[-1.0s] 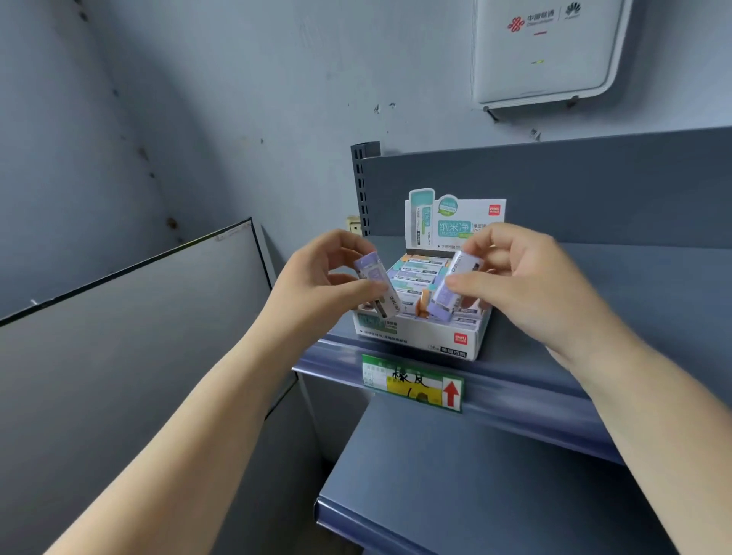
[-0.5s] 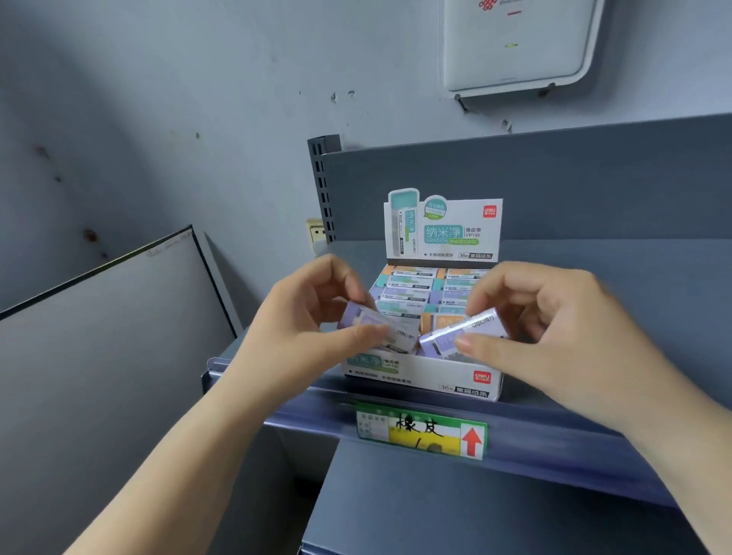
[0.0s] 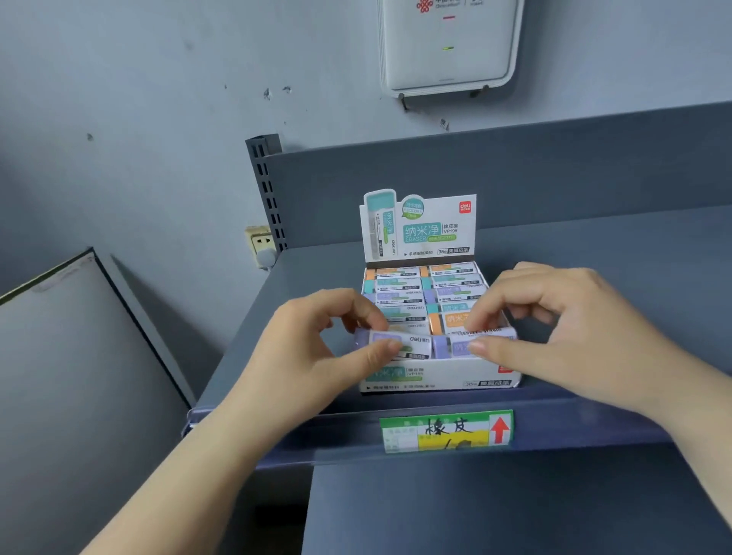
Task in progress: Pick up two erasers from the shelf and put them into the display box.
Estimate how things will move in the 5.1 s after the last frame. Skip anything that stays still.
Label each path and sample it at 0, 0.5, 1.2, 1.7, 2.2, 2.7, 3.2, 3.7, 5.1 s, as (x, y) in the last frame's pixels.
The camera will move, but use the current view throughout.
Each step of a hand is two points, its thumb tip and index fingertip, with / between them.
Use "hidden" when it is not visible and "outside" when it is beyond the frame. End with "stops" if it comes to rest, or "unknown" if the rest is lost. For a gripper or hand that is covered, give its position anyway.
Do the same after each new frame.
purple eraser in white sleeve: (396, 344) (381, 353) (408, 361) (410, 361) stops
left hand: (414, 347)/(389, 342) (404, 341)/(387, 351) (382, 339)/(385, 333) (395, 352)/(389, 353) (411, 321)/(415, 307) (392, 279)/(399, 266) (390, 265)/(399, 259) (441, 327)/(451, 323) (434, 297)/(436, 284)
right hand: (461, 355)/(463, 334) (470, 332)/(470, 328) (492, 346)/(479, 341) (482, 354)/(467, 349) (477, 357)/(467, 349) (478, 360)/(462, 346) (479, 352)/(462, 343) (485, 314)/(469, 300) (482, 282)/(469, 293)

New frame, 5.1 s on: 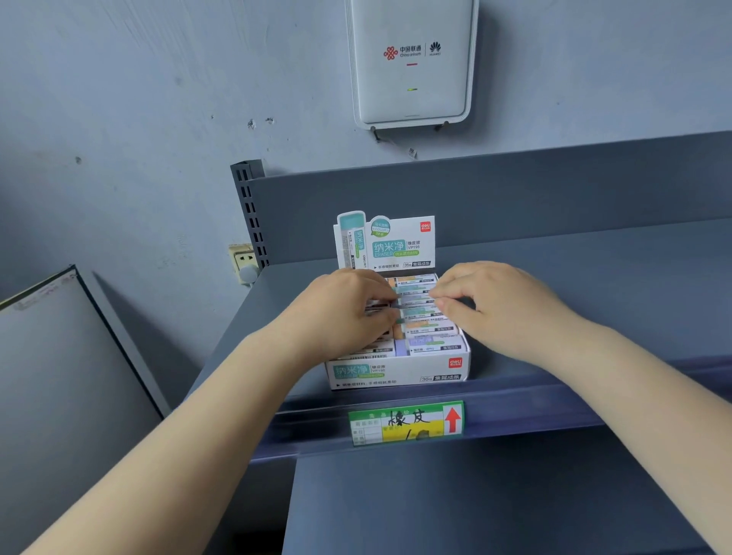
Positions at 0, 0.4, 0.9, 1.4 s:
left hand: (398, 305)/(401, 294) (395, 294)/(399, 282) (374, 328)/(370, 322) (363, 330)/(365, 323)
right hand: (438, 291)/(430, 302) (430, 279)/(423, 291) (440, 318)/(422, 312) (437, 329)/(425, 320)

